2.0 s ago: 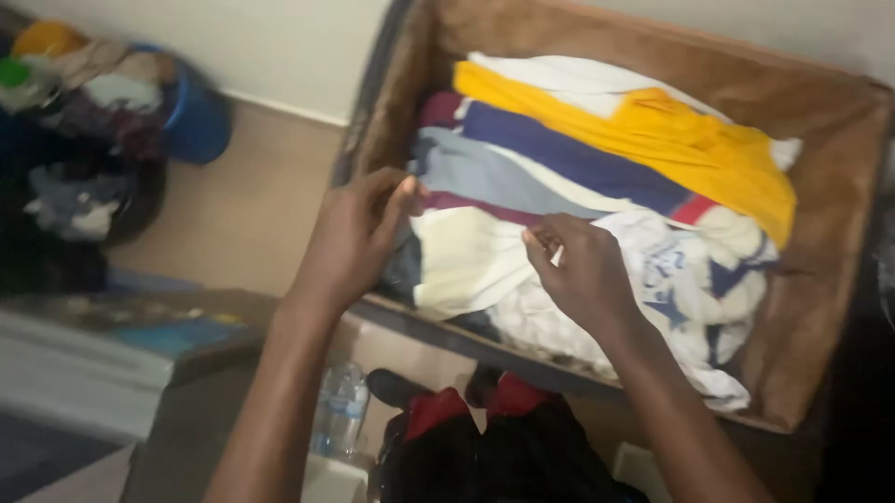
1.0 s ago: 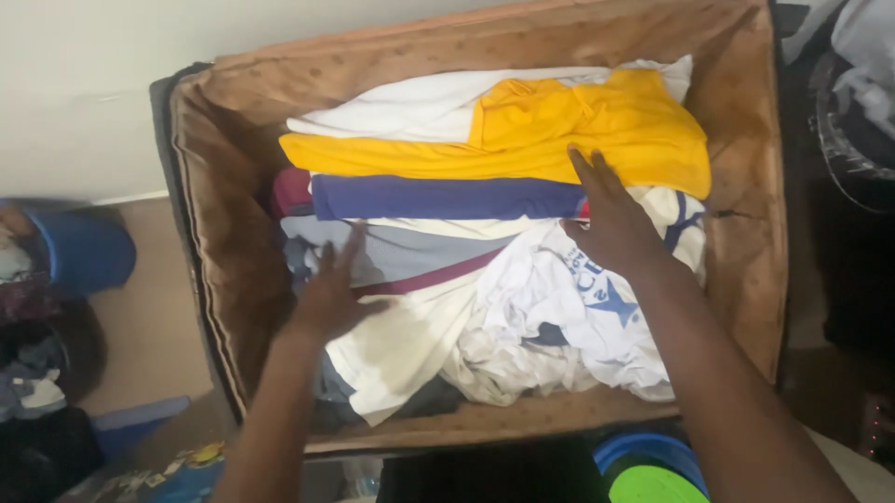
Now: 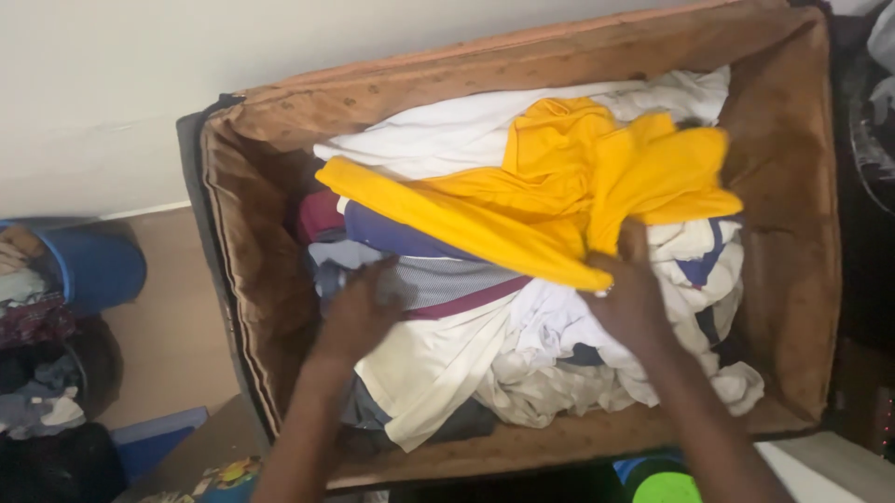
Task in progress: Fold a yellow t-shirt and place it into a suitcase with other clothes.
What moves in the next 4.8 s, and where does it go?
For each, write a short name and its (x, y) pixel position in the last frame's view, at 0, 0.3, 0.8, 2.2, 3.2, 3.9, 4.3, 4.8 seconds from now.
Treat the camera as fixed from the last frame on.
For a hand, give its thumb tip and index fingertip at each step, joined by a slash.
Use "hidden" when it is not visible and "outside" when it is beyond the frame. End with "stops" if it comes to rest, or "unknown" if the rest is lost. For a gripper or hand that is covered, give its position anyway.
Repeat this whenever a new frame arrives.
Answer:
yellow volleyball t-shirt: (548, 189) (516, 223) (480, 235) (519, 266) (553, 249) (500, 210) (510, 243) (504, 248)
left hand: (400, 304)/(391, 255) (468, 250)/(453, 215) (533, 305)/(509, 282) (343, 255)/(361, 251) (399, 243)/(404, 225) (452, 318)/(420, 266) (392, 289)/(385, 269) (463, 347)/(402, 315)
right hand: (582, 289)/(585, 260) (507, 373)/(498, 337) (575, 291)/(577, 238) (667, 255)/(660, 224) (698, 193)/(687, 158) (530, 295)/(525, 299) (646, 260)/(623, 245) (565, 339)/(583, 307)

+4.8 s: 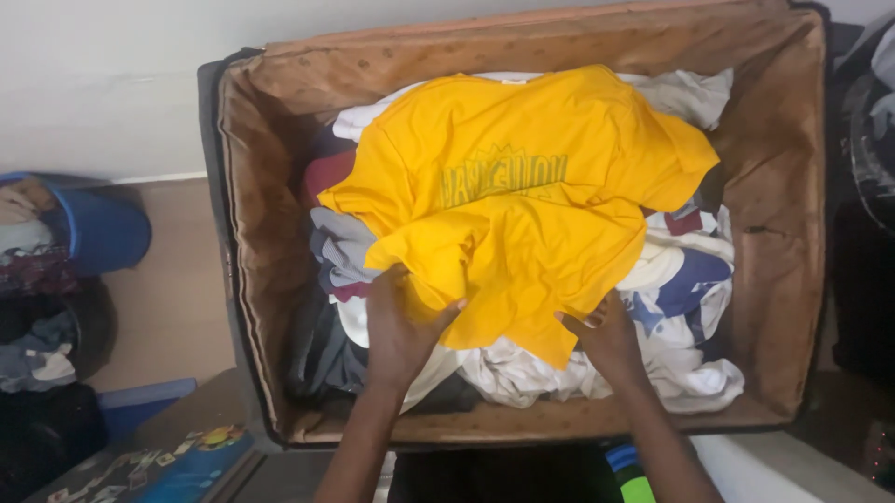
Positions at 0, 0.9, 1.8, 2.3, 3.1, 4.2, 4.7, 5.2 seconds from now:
yellow volleyball t-shirt: (510, 212) (524, 251) (533, 278) (542, 280) (525, 273) (518, 253) (524, 236) (523, 239)
left hand: (460, 304)/(404, 268) (437, 325)/(435, 299) (410, 420)/(394, 394) (402, 389)/(391, 368) (365, 231)/(367, 216) (334, 232)/(281, 198) (440, 140)/(436, 83) (424, 86)/(434, 70)
right hand: (561, 314)/(581, 286) (663, 341)/(639, 330) (675, 405)/(659, 391) (664, 393)/(679, 384) (574, 254)/(576, 211) (688, 169)/(719, 138) (773, 81)/(776, 80) (587, 131)/(578, 99)

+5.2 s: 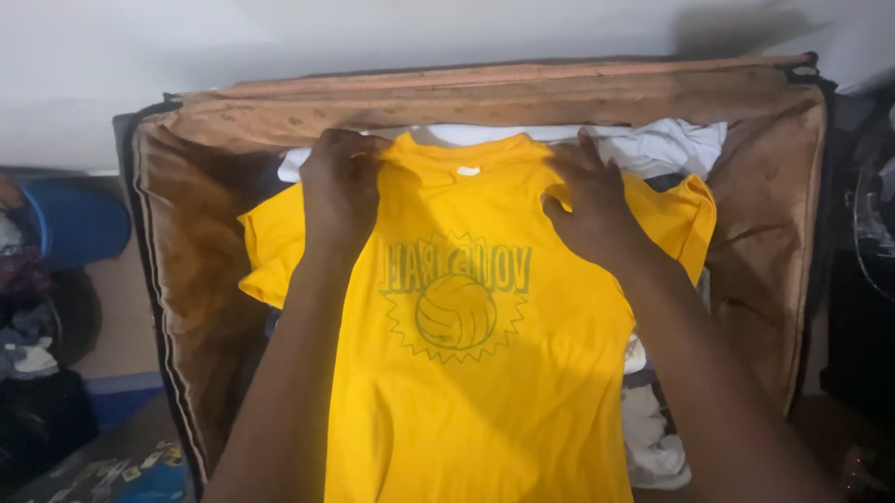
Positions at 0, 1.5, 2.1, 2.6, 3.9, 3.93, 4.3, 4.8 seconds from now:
yellow volleyball t-shirt: (468, 321) (450, 345) (440, 348) (435, 336) (434, 334) (434, 336) (431, 354) (432, 335)
left hand: (370, 159)/(380, 144) (428, 265)/(442, 257) (367, 254)/(374, 226) (404, 309)/(366, 233) (543, 428)/(530, 391) (544, 431)/(530, 392) (528, 453)/(501, 394) (479, 460)/(470, 412)
right hand: (549, 206)/(541, 172) (473, 334)/(467, 290) (496, 386)/(506, 344) (495, 390)/(509, 358) outside/(569, 471) outside/(571, 472) outside/(547, 497) outside/(553, 476)

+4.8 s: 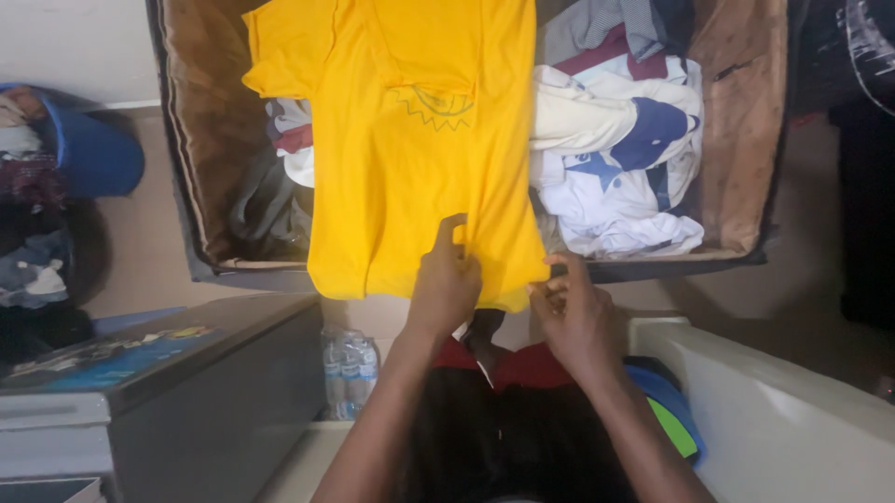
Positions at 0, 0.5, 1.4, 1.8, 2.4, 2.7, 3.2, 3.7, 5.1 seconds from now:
yellow volleyball t-shirt: (424, 119) (425, 112) (428, 109) (429, 124) (419, 113) (427, 113) (418, 98) (430, 106) (420, 112)
left hand: (473, 258)/(464, 220) (466, 200)/(447, 164) (419, 85)/(393, 62) (397, 95)/(398, 63) (401, 95)/(396, 82) (407, 112)/(407, 57) (472, 102)/(494, 62) (463, 106)/(459, 80) (284, 34)/(296, 32)
right hand: (531, 292)/(546, 264) (524, 244)/(530, 231) (501, 145)/(489, 129) (514, 156)/(541, 122) (452, 87)/(452, 57) (400, 56)/(433, 56) outside (504, 41)/(494, 18) (431, 80)/(436, 67)

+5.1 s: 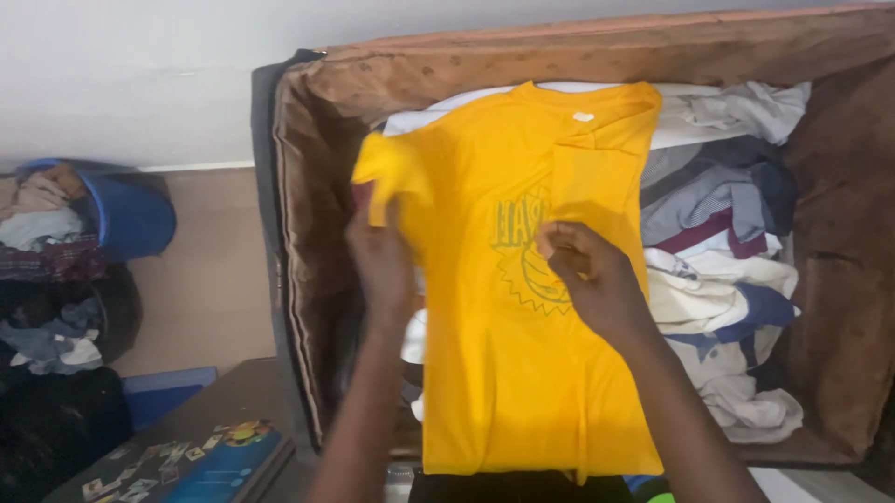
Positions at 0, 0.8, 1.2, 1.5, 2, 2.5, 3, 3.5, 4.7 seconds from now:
yellow volleyball t-shirt: (531, 279) (586, 277) (583, 272) (581, 271) (574, 272) (570, 271) (571, 286) (580, 284) (579, 271)
left hand: (397, 200)/(402, 188) (570, 340)/(549, 291) (548, 332)/(539, 310) (543, 347)/(534, 313) (542, 359)/(526, 331) (505, 419)/(498, 385) (509, 455)/(509, 416) (597, 498)/(581, 447) (516, 422)/(505, 366)
right hand: (549, 256)/(550, 236) (686, 162)/(681, 144) (634, 237)/(682, 173) (659, 237)/(695, 173) (561, 349)/(542, 322) (535, 373)/(539, 326) (545, 412)/(549, 374) (607, 421)/(614, 362) (582, 459)/(603, 377)

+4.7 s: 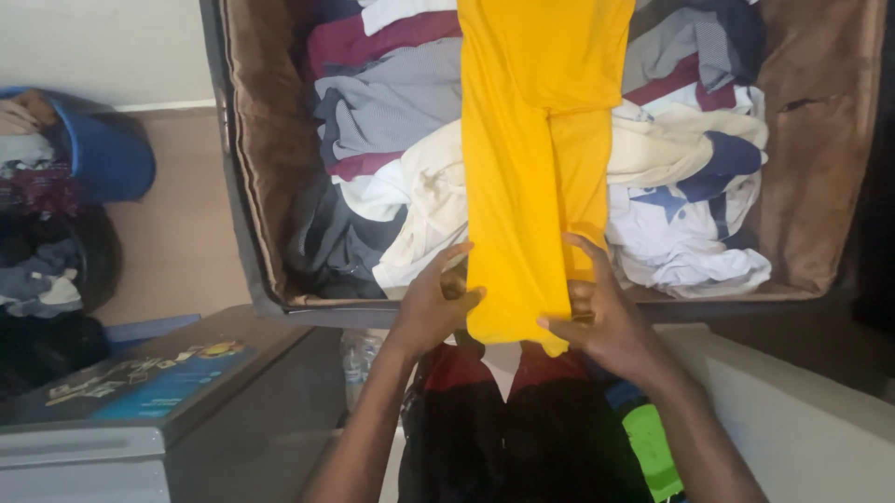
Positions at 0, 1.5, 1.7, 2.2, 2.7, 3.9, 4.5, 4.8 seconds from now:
yellow volleyball t-shirt: (538, 126) (543, 132) (539, 133) (546, 132) (538, 122) (545, 138) (550, 107) (544, 133)
left hand: (481, 294)/(471, 245) (471, 265)/(466, 280) (469, 273)/(462, 277) (491, 198)/(472, 204) (489, 214)/(462, 220) (548, 145)/(553, 95) (577, 117)/(537, 64) (527, 99)/(497, 90)
right hand: (545, 317)/(566, 238) (554, 209)/(572, 188) (557, 199)/(566, 186) (557, 107)/(557, 94) (499, 29)/outside (622, 56)/(640, 43) outside (561, 87)/(555, 71)

